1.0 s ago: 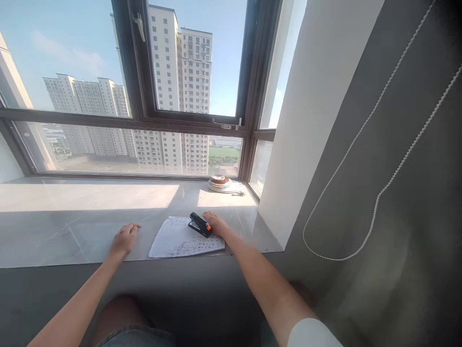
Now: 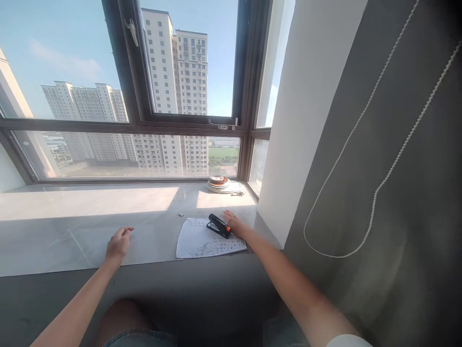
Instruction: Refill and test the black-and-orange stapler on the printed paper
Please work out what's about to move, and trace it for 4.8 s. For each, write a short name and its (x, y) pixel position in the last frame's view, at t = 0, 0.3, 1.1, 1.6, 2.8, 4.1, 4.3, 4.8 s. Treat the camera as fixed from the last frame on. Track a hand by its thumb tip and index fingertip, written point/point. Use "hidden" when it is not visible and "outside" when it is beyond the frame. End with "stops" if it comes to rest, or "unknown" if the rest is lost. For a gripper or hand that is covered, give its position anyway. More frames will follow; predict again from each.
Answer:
black-and-orange stapler: (219, 226) (219, 226) (220, 225) (219, 224) (195, 222) (209, 220) (209, 219) (217, 225)
left hand: (128, 230)/(133, 230) (170, 222)/(176, 219) (202, 232)/(203, 222) (192, 222)/(195, 217) unknown
right hand: (228, 221)/(219, 216) (231, 222)/(223, 216) (227, 223)/(221, 221) (227, 222)/(220, 220) (200, 226)/(193, 223) (205, 228)/(198, 226) (207, 226)/(201, 225) (248, 215)/(246, 212)

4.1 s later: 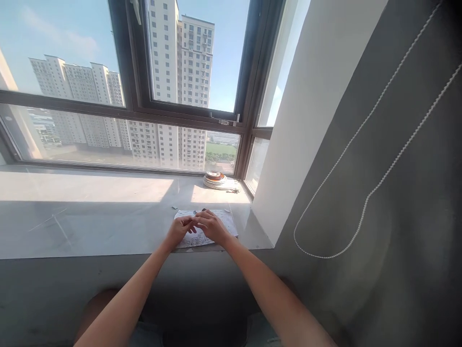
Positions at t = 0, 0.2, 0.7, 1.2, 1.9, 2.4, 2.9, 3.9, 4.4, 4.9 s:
black-and-orange stapler: (203, 215) (203, 214) (210, 220) (210, 220) (210, 220) (210, 220) (208, 222) (208, 223) (208, 222) (211, 219)
small strip of staples: (175, 207) (175, 207) (175, 207) (175, 207) (172, 210) (173, 212) (183, 218) (193, 222) hidden hidden
left hand: (199, 220)/(199, 225) (199, 222)/(199, 226) (199, 223)/(196, 230) (192, 212)/(193, 218) (170, 213)/(176, 209) (173, 213)/(174, 214) (180, 216)/(184, 218) (193, 221)/(194, 223) (191, 226)/(192, 216) (195, 225)/(194, 216)
right hand: (198, 223)/(192, 220) (201, 221)/(195, 220) (241, 213)/(240, 210) (244, 219)/(243, 216) (241, 221)/(239, 221) (241, 221)/(239, 222) (209, 225)/(209, 217) (210, 228)/(208, 217) (210, 227)/(207, 216) (213, 222)/(212, 214)

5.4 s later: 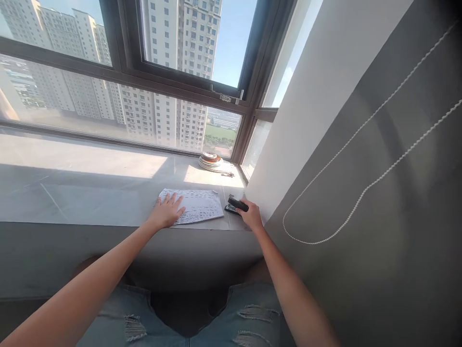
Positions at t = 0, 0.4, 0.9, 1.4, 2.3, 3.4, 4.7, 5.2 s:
black-and-orange stapler: (237, 205) (238, 214) (236, 212) (229, 212) (223, 213) (216, 196) (224, 205) (224, 205)
printed white paper: (191, 206) (191, 206) (193, 208) (189, 209) (189, 209) (189, 209) (213, 211) (161, 207)
left hand: (184, 208)/(182, 196) (190, 210)/(183, 196) (189, 214)/(197, 212) (203, 232)/(219, 223) (201, 236)/(218, 222) (205, 232)/(215, 215) (122, 198)/(121, 197) (103, 192)/(109, 193)
right hand: (237, 208)/(237, 202) (236, 216)/(235, 208) (235, 215)/(232, 207) (225, 206)/(222, 207) (220, 205)/(217, 209) (218, 201)/(220, 198) (227, 200)/(223, 195) (177, 194)/(174, 188)

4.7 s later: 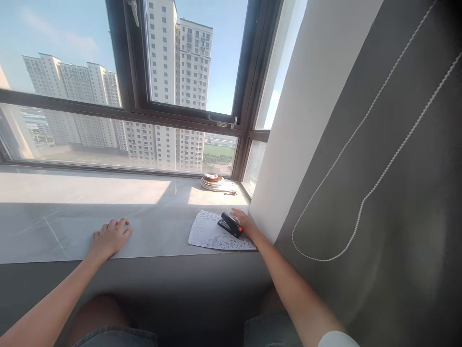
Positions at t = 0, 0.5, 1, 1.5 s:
printed white paper: (220, 232) (167, 233) (146, 234) (195, 229)
left hand: (130, 226)/(128, 225) (112, 222)/(117, 223) (104, 226)/(108, 224) (112, 227)/(118, 226)
right hand: (233, 220)/(228, 214) (183, 217)/(180, 211) (165, 216)/(162, 209) (207, 219)/(203, 212)

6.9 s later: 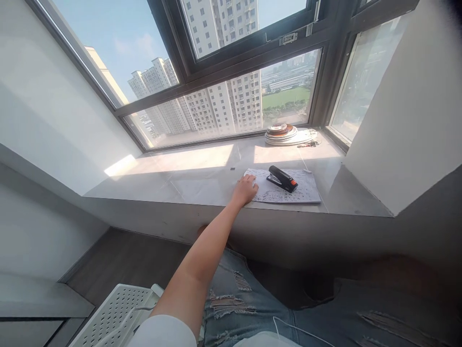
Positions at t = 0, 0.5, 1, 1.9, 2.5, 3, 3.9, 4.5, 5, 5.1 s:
black-and-orange stapler: (282, 179) (282, 179) (282, 179) (282, 179) (282, 179) (282, 179) (275, 166) (277, 171) (273, 168) (274, 164)
left hand: (256, 183)/(258, 178) (255, 183)/(257, 178) (254, 182)/(256, 177) (254, 182)/(255, 176) (253, 182)/(255, 176) (253, 181)/(254, 177) (262, 161)/(265, 164) (258, 150)/(262, 156) (247, 144)/(257, 150) (247, 144)/(257, 148)

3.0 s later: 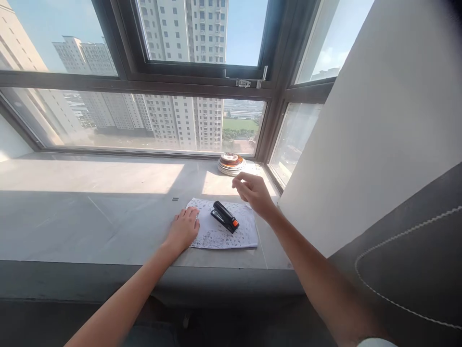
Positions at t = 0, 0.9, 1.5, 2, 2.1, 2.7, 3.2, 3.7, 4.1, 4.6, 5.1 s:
black-and-orange stapler: (224, 217) (223, 204) (225, 208) (221, 205) (223, 201) (218, 193) (219, 207) stops
small strip of staples: hidden hidden hidden hidden hidden (205, 190) (204, 187) (217, 184) (219, 191) (262, 199) (262, 201)
left hand: (198, 219)/(201, 213) (212, 194)/(215, 197) (208, 182)/(212, 188) (196, 174)/(207, 182) (196, 174)/(207, 180) (209, 182)/(214, 182) (208, 180)/(210, 179) (215, 184)/(217, 180) (221, 194)/(221, 194) (217, 185)/(218, 191) (210, 180)/(213, 187)
right hand: (232, 181)/(235, 190) (220, 203)/(213, 196) (226, 189)/(223, 200) (220, 212)/(216, 205) (222, 205)/(215, 198) (223, 194)/(211, 191) (221, 212)/(218, 205) (226, 186)/(219, 187) (219, 192)/(217, 194) (267, 199)/(262, 200) (237, 184)/(233, 186)

